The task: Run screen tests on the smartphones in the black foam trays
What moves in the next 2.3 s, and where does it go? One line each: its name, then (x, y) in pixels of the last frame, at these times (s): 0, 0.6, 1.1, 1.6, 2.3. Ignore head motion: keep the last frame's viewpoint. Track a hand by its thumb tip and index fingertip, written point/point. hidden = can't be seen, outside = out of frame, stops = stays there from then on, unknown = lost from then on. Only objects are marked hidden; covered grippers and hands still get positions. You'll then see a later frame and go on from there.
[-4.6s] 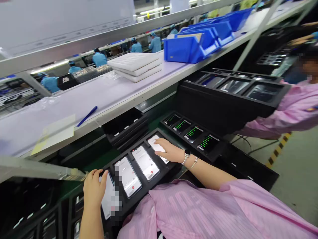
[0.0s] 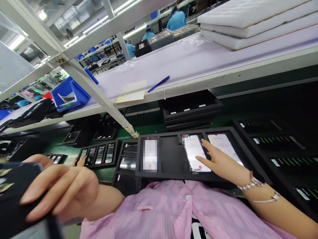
light blue smartphone: (114, 174) (166, 153) (175, 151) stops
right hand: (196, 155)/(198, 140) (244, 154)/(245, 142) (246, 176)/(243, 160) (213, 175)/(209, 161) (237, 174)/(241, 161)

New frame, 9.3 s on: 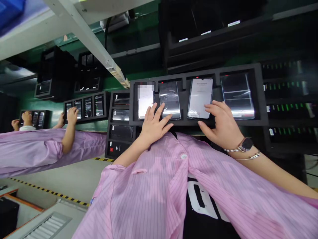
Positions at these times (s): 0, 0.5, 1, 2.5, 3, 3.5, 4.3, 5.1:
left hand: (171, 125)/(170, 115) (147, 122)/(145, 116) (164, 121)/(164, 113) (171, 104)/(166, 91) (173, 124)/(166, 108) (171, 105)/(164, 95) (167, 116)/(162, 105) (148, 115)/(140, 105)
right hand: (199, 123)/(204, 111) (194, 123)/(201, 111) (186, 126)/(191, 112) (197, 105)/(209, 88) (212, 121)/(213, 107) (197, 101)/(206, 91) (189, 122)/(197, 107) (222, 118)/(228, 104)

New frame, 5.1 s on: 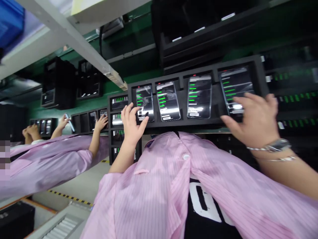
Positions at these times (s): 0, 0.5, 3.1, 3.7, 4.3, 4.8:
left hand: (146, 118)/(138, 108) (144, 120)/(138, 109) (160, 115)/(149, 105) (159, 115)/(149, 105) (168, 129)/(164, 117) (142, 123)/(134, 114)
right hand: (221, 115)/(227, 100) (229, 115)/(238, 90) unknown

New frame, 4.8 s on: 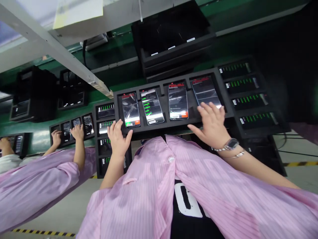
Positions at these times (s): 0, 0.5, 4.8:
left hand: (130, 130)/(122, 121) (139, 128)/(131, 118) (153, 127)/(154, 118)

